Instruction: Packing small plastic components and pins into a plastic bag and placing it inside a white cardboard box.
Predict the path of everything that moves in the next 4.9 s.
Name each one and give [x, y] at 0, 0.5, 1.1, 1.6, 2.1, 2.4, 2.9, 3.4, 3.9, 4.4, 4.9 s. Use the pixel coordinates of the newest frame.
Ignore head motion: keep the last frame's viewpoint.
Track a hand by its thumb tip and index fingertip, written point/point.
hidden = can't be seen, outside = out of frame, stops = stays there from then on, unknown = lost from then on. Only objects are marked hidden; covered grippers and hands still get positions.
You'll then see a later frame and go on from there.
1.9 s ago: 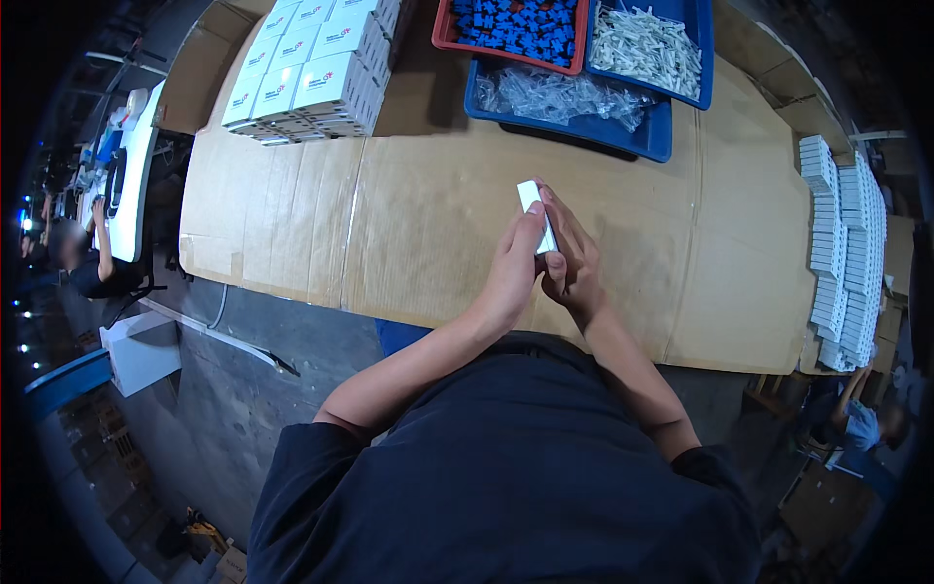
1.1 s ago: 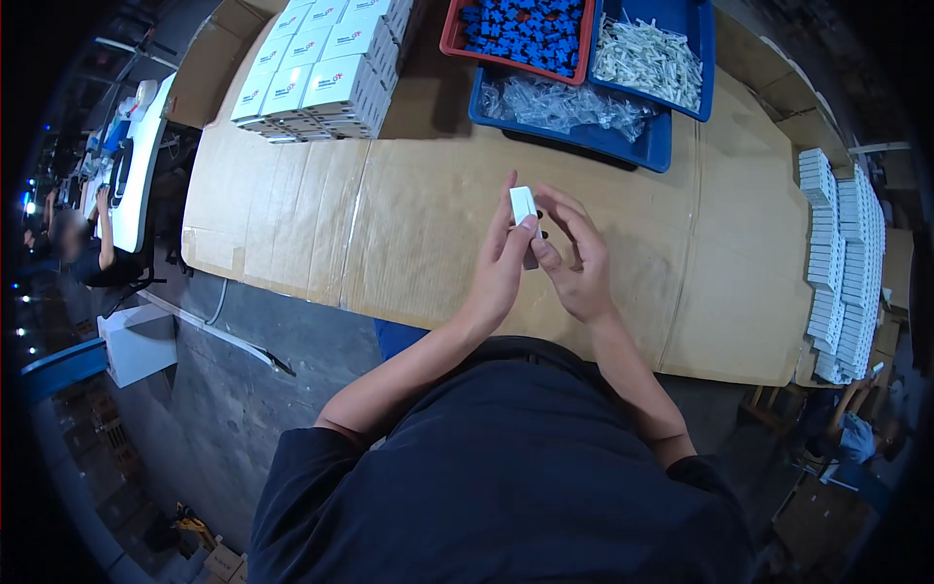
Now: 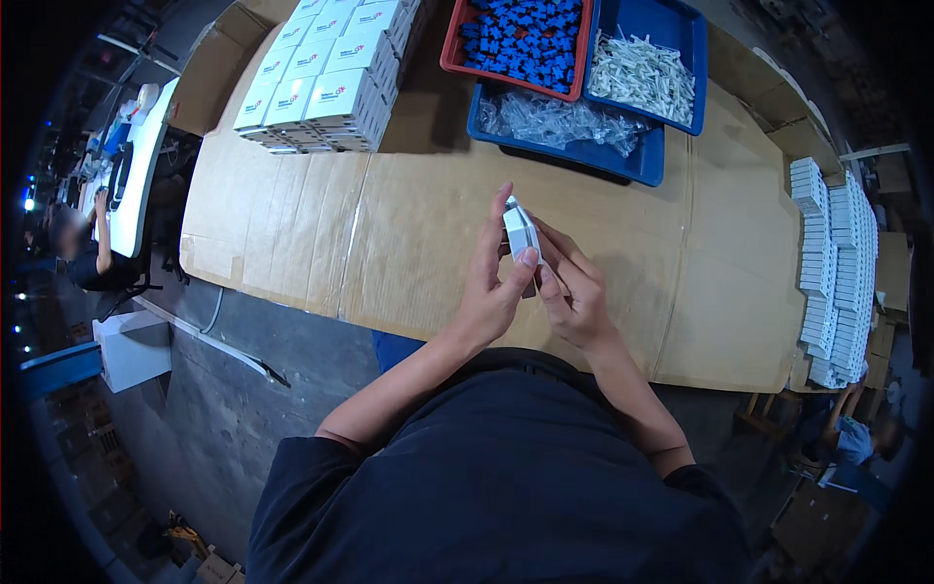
white box base with contents: [518, 238] [512, 250] [503, 253] [505, 258] [502, 258] [502, 257] [506, 249] [518, 249] [520, 256] [513, 227] [505, 223]
white square box lid: [530, 235] [524, 246] [515, 247] [517, 254] [514, 254] [513, 253] [518, 248] [538, 258] [538, 262] [526, 234] [517, 225]
left hand: [531, 251]/[508, 198] [548, 286]/[505, 203] [544, 302]/[502, 202] [521, 296]/[509, 214] [515, 298]/[505, 218] [510, 293]/[504, 218] [525, 282]/[502, 202] [498, 230]/[539, 221] [506, 242]/[552, 248] [533, 242]/[494, 192] [509, 227]/[532, 234]
right hand: [540, 268]/[531, 230] [533, 248]/[522, 221] [525, 243]/[508, 222] [535, 250]/[504, 268] [531, 252]/[500, 264] [531, 252]/[500, 265] [543, 245]/[507, 253] [523, 294]/[541, 226] [526, 306]/[536, 228] [578, 230]/[546, 200] [529, 261]/[531, 230]

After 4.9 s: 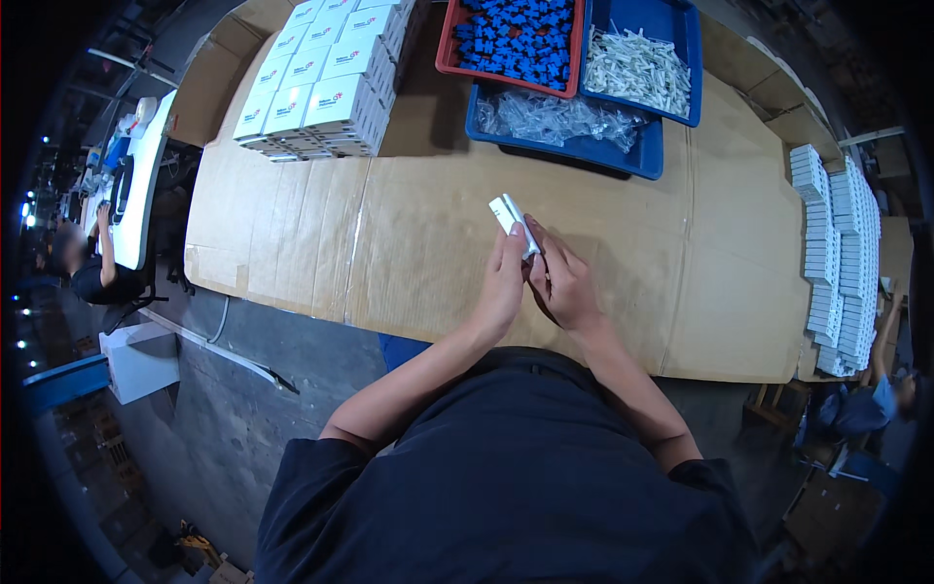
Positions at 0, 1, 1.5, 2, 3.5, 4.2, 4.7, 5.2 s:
white box base with contents: [508, 220] [534, 240] [513, 229] [508, 232] [512, 251] [512, 256] [511, 244] [513, 245]
white square box lid: [520, 222] [546, 236] [523, 228] [520, 230] [521, 248] [523, 253] [521, 242] [535, 256]
left hand: [511, 224]/[534, 231] [551, 286]/[521, 197] [518, 236]/[515, 202] [515, 248]/[508, 199] [541, 289]/[514, 205] [529, 280]/[514, 221] [534, 282]/[500, 197] [494, 225]/[538, 220]
right hand: [533, 258]/[533, 227] [559, 235]/[540, 229] [522, 265]/[532, 217] [524, 270]/[527, 218] [528, 250]/[516, 228] [534, 261]/[511, 268] [539, 242]/[506, 240] [516, 308]/[529, 228]

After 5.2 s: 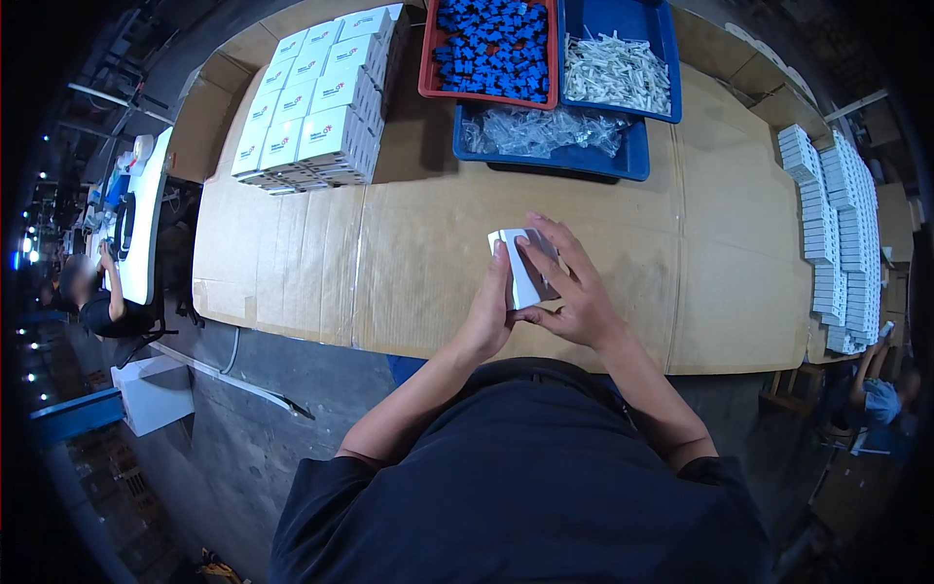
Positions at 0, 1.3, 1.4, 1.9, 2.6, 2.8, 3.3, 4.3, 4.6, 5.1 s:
white box base with contents: [506, 260] [514, 252] [513, 252] [495, 257] [494, 251] [478, 244] [516, 267] [510, 238] stops
white square box lid: [528, 269] [527, 246] [525, 246] [505, 254] [504, 248] [495, 243] [534, 271] [525, 243] stops
left hand: [486, 242]/[530, 232] [534, 278]/[491, 206] [537, 282]/[495, 207] [526, 280]/[490, 215] [526, 282]/[482, 207] [497, 262]/[472, 206] [501, 247]/[549, 248] [514, 243]/[514, 220] [515, 242]/[526, 235] [512, 245]/[526, 245]
right hand: [514, 320]/[519, 242] [544, 238]/[529, 231] [538, 241]/[526, 231] [518, 256]/[502, 238] [521, 245]/[503, 232] [522, 268]/[514, 232] [520, 316]/[531, 240] [541, 280]/[535, 236] [539, 272]/[532, 240] [537, 270]/[532, 242]

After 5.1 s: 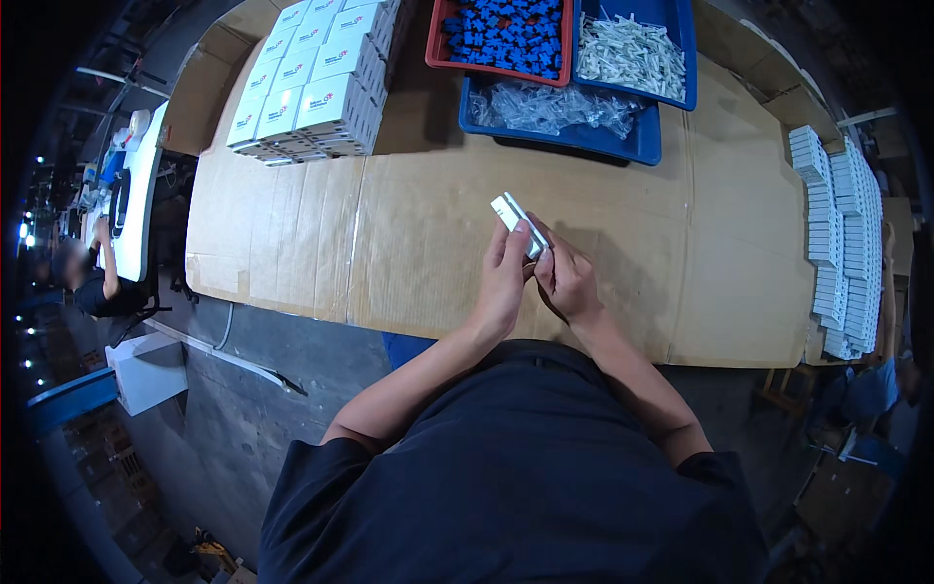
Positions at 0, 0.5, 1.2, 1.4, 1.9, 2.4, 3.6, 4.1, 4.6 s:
white box base with contents: [509, 219] [529, 233] [516, 238] [515, 239] [521, 246] [529, 249] [506, 233] [515, 248] [522, 260]
white square box lid: [524, 223] [539, 228] [523, 233] [527, 234] [533, 250] [538, 248] [516, 234] [536, 248] [542, 261]
left hand: [517, 223]/[530, 224] [548, 275]/[505, 187] [519, 238]/[520, 207] [523, 241]/[519, 204] [536, 263]/[525, 205] [547, 275]/[528, 203] [517, 250]/[505, 196] [493, 214]/[540, 223] [506, 223]/[550, 233]
right hand: [542, 250]/[537, 221] [559, 222]/[537, 220] [527, 263]/[529, 220] [528, 266]/[529, 221] [549, 240]/[523, 240] [545, 239]/[519, 247] [526, 239]/[517, 220] [529, 283]/[541, 221] [530, 294]/[537, 229]

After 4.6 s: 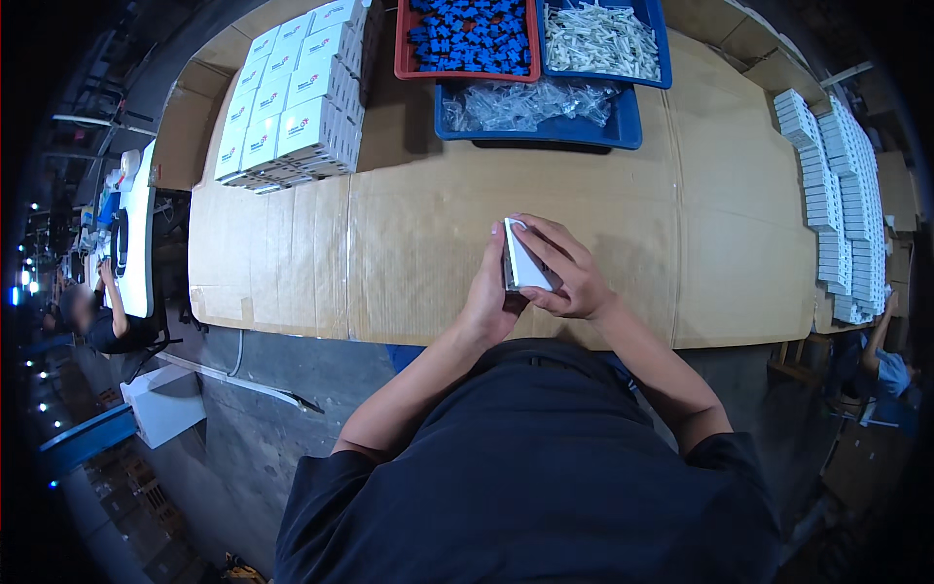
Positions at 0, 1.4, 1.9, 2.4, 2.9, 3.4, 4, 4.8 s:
white box base with contents: [511, 260] [514, 242] [492, 230] [504, 233] [516, 239] [492, 233] stops
white square box lid: [530, 258] [522, 220] [514, 221] [516, 227] [547, 210] [583, 208] [573, 222] [574, 236]
left hand: [490, 224]/[537, 229] [489, 221]/[515, 216] [530, 255]/[473, 191] [541, 278]/[491, 195] [520, 248]/[498, 198] [492, 251]/[470, 204] [520, 274]/[514, 239] [511, 277]/[502, 241]
right hand: [521, 293]/[520, 227] [559, 245]/[531, 214] [540, 269]/[531, 212] [533, 280]/[529, 216] [569, 225]/[561, 209] [594, 237]/[601, 222] [568, 256]/[566, 231] [533, 141]/[548, 136]

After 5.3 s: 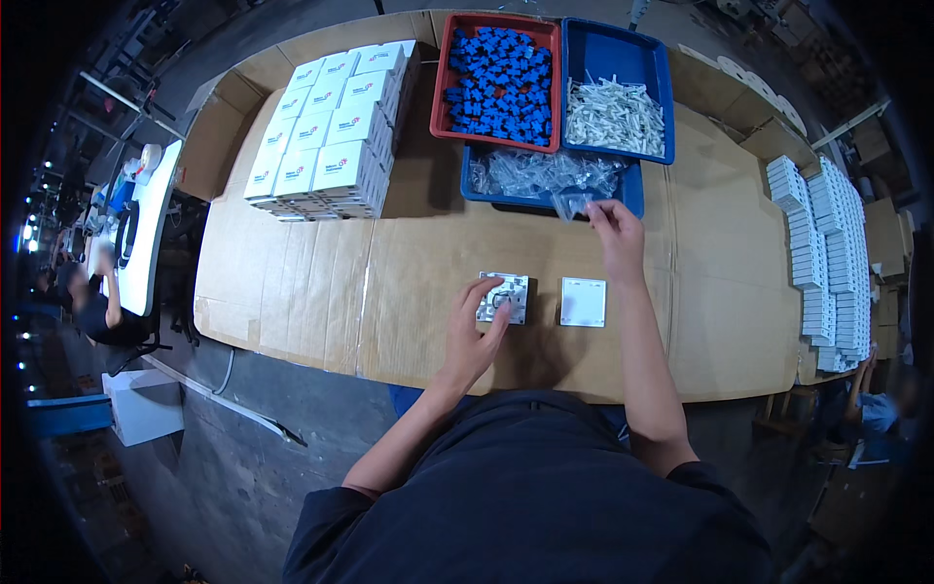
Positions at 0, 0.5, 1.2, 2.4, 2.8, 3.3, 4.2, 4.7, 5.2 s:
small clear plastic bag: [575, 204] [535, 271] [532, 278] [542, 277] [521, 278] [527, 287] [529, 275] [528, 273] [546, 288]
left hand: [507, 307]/[502, 281] [521, 261]/[532, 273] [522, 266]/[527, 276] [525, 282]/[532, 285] [517, 282]/[521, 283] [523, 286]/[526, 283] [532, 293]/[528, 296] [511, 276]/[521, 274] [537, 310]/[540, 264]
right hand: [592, 207]/[589, 211] [601, 260]/[596, 260] [591, 249]/[581, 248] [561, 270]/[556, 273] [552, 277]/[551, 267] [531, 297]/[528, 280] [548, 277]/[545, 268] [546, 285]/[543, 268] [551, 288]/[547, 276]

